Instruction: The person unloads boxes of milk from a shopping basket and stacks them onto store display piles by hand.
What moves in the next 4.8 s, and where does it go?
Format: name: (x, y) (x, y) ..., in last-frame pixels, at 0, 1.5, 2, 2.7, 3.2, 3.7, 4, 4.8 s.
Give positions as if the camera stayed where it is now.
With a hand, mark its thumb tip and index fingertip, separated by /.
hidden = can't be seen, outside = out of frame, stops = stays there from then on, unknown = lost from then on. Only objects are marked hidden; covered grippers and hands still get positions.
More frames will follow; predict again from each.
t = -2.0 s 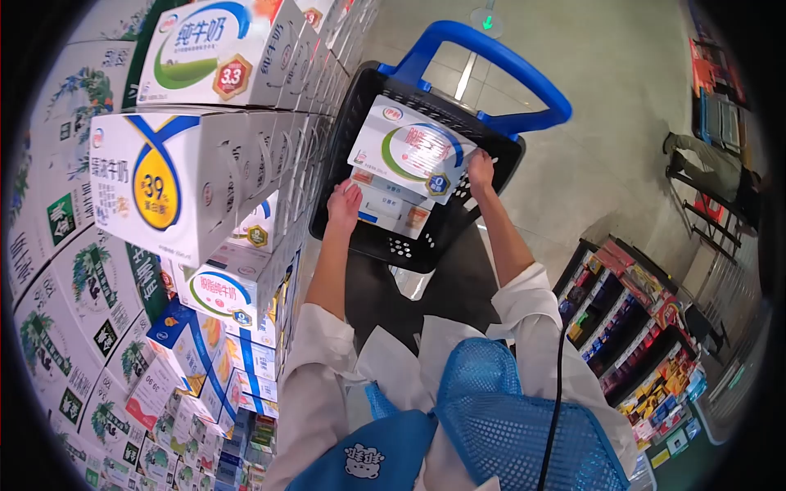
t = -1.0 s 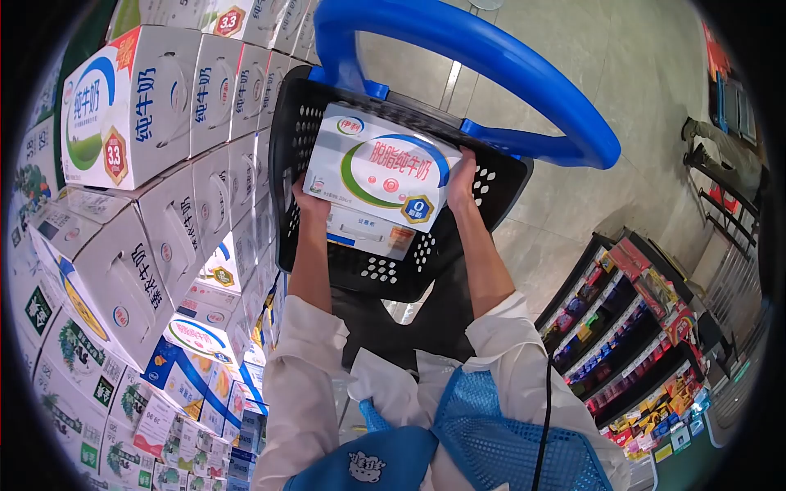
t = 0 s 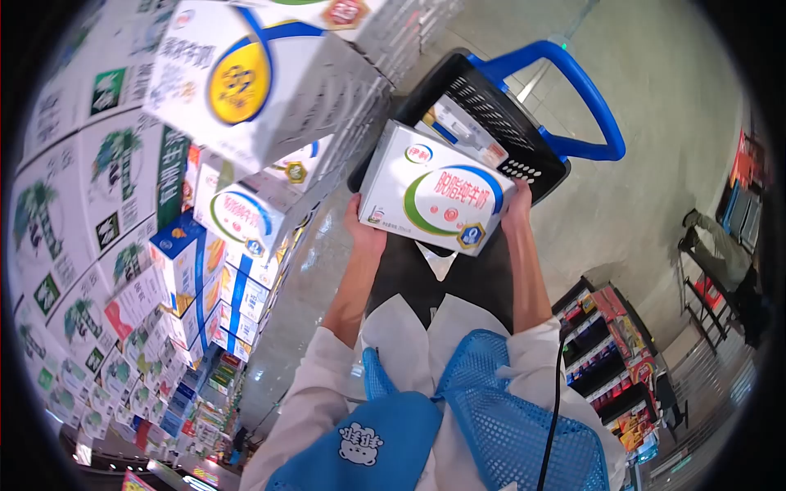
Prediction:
white skim milk box with pink lettering: (435, 188) (300, 317) (258, 285) (245, 260) (238, 262) (216, 242) (213, 230) (212, 235)
left hand: (355, 196)/(368, 189) (257, 299)/(261, 285) (225, 265)/(237, 249) (251, 268)/(258, 262) (274, 270)/(285, 258) (259, 262)/(265, 252) (260, 255)/(264, 244) (262, 271)/(273, 268)
right hand: (517, 179)/(502, 174) (392, 281)/(384, 276) (350, 267)/(342, 268) (316, 252)/(310, 251) (291, 254)/(292, 250) (261, 234)/(265, 236) (257, 218)/(267, 230) (349, 310)/(358, 290)

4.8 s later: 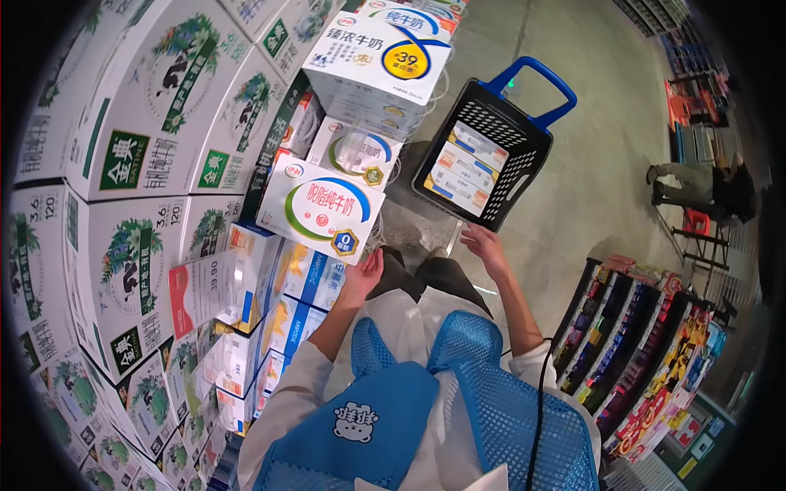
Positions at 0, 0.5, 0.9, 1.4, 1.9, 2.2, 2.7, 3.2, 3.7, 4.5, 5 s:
black shopping basket with blue handle: (481, 156) (481, 156) (481, 156) (481, 156) (481, 156) (481, 156) (481, 156) (481, 156) (480, 153) (472, 180) (459, 205)
white and blue Ambrosial yogurt box: (457, 189) (457, 189) (457, 189) (457, 189) (457, 189) (457, 189) (457, 189) (457, 189) (457, 189) (449, 208) (442, 233)
white and blue Ambrosial yogurt box: (467, 168) (467, 168) (467, 168) (467, 168) (467, 168) (467, 168) (467, 168) (467, 168) (467, 168) (458, 186) (450, 210)
left hand: (359, 255)/(370, 250) (462, 265)/(468, 265) (547, 312)/(546, 307) (585, 291)/(586, 263) (636, 208)/(629, 192) (648, 167)/(641, 170) (638, 114)/(628, 110) (594, 99)/(584, 85) (556, 73)/(546, 75) (546, 88)/(537, 93) (538, 114)/(525, 119)
right hand: (473, 227)/(467, 224) (526, 281)/(516, 274) (562, 322)/(559, 313) (601, 302)/(609, 293) (642, 236)/(647, 228) (656, 197)/(657, 191) (652, 137)/(648, 130) (628, 110)/(624, 96) (587, 69)/(575, 54) (537, 94)/(530, 91) (527, 122)/(519, 120)

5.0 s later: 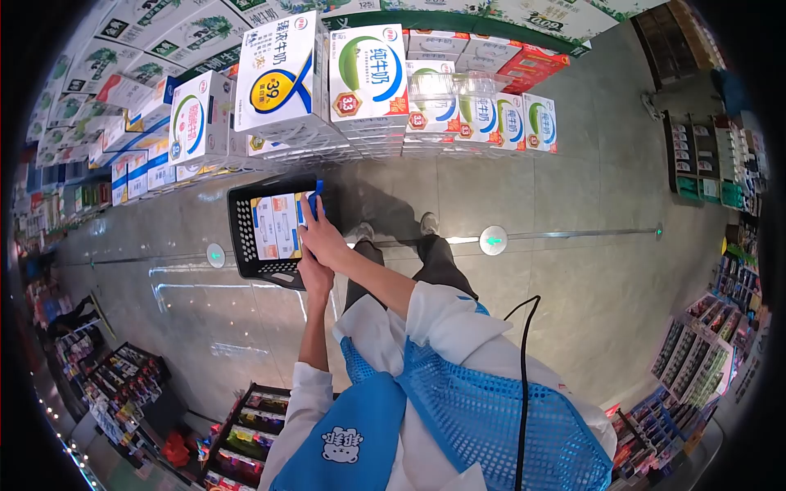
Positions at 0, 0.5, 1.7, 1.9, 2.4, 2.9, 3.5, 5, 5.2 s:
black shopping basket with blue handle: (280, 228) (253, 231) stops
white and blue Ambrosial yogurt box: (264, 228) (239, 235) (233, 231) stops
white and blue Ambrosial yogurt box: (285, 226) (260, 231) (252, 229) stops
left hand: (328, 248)/(312, 236) (280, 251)/(268, 239) (274, 357)/(275, 349) (257, 371)/(257, 364) (193, 390)/(191, 384) (174, 365)/(172, 357) (138, 323)/(138, 315) (113, 263)/(118, 261) (121, 256)/(127, 258)
right hand: (311, 239)/(309, 229) (265, 240)/(266, 236) (289, 362)/(276, 345) (274, 375)/(258, 361) (223, 378)/(214, 371) (190, 358)/(184, 350) (142, 309)/(138, 303) (115, 273)/(115, 267) (127, 266)/(128, 259)

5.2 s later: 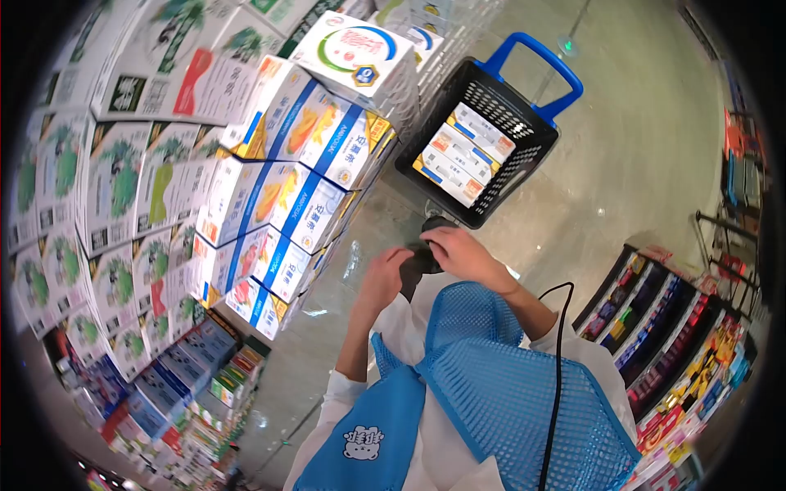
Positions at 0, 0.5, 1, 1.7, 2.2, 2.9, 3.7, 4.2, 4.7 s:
white and blue Ambrosial yogurt box: (450, 172) (450, 172) (450, 172) (450, 176) (461, 180) (428, 224) (328, 377) (292, 395) (253, 380)
left hand: (395, 268)/(411, 253) (441, 204)/(456, 195) (442, 174)/(449, 167) (439, 179)/(447, 174) (461, 192)/(452, 195) (433, 247)/(427, 250) (321, 398)/(328, 392) (284, 412)/(291, 409) (244, 395)/(251, 394)
right hand: (434, 244)/(425, 236) (476, 207)/(470, 195) (462, 189)/(467, 179) (449, 186)/(452, 182) (456, 194)/(459, 200) (426, 251)/(429, 244) (329, 396)/(329, 388) (290, 415)/(292, 407) (255, 398)/(253, 391)

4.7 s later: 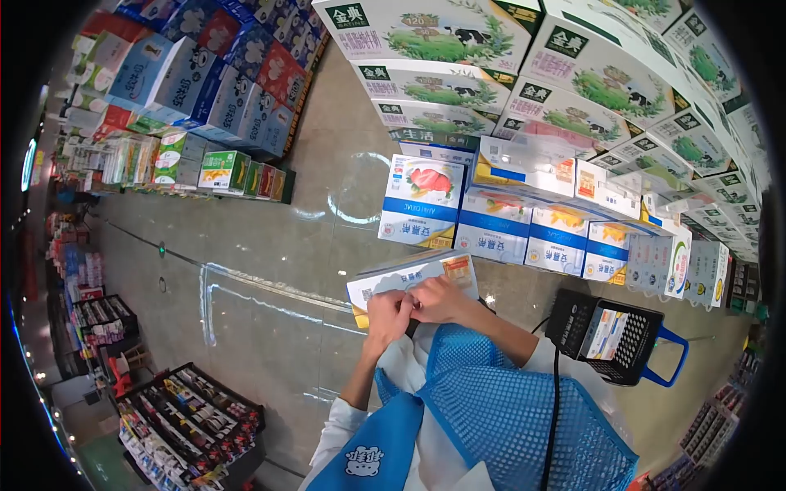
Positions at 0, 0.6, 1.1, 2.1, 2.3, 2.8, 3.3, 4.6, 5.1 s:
white and blue Ambrosial yogurt box: (411, 285) (396, 201) (416, 159) stops
left hand: (407, 297)/(408, 302) (380, 195)/(382, 204) (407, 140)/(406, 154) (385, 185)/(391, 180) (378, 209)/(384, 207) (385, 245)/(392, 242) (381, 278)/(389, 278) (490, 432)/(494, 430) (552, 416)/(555, 415)
right hand: (409, 313)/(412, 301) (378, 212)/(389, 201) (410, 155)/(414, 152) (452, 201)/(454, 194) (454, 228)/(454, 222) (454, 245)/(454, 238) (432, 330)/(435, 326) (491, 454)/(494, 452) (542, 443)/(547, 438)

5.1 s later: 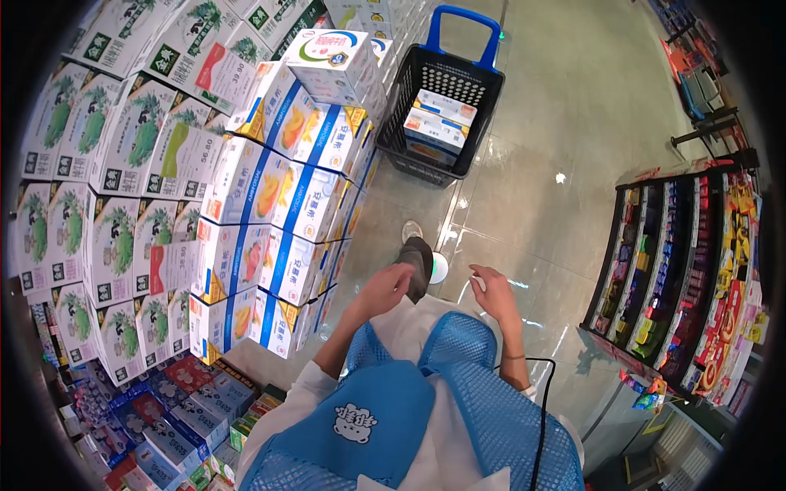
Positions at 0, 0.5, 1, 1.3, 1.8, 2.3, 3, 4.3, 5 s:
white and blue Ambrosial yogurt box: (436, 130) (436, 130) (436, 130) (436, 130) (436, 130) (433, 127) (432, 140) (427, 151) (373, 196)
left hand: (406, 280)/(411, 272) (414, 170)/(419, 162) (415, 118)/(417, 109) (452, 77)/(449, 75) (462, 99)/(465, 95) (436, 125)/(438, 117) (434, 132)/(434, 132) (439, 146)/(441, 142) (372, 199)/(374, 197)
right hand: (474, 279)/(473, 268) (467, 178)/(465, 165) (473, 112)/(470, 106) (487, 88)/(481, 82) (477, 96)/(475, 81) (443, 129)/(446, 116) (439, 140)/(440, 138) (443, 136)/(442, 133) (377, 190)/(375, 188)

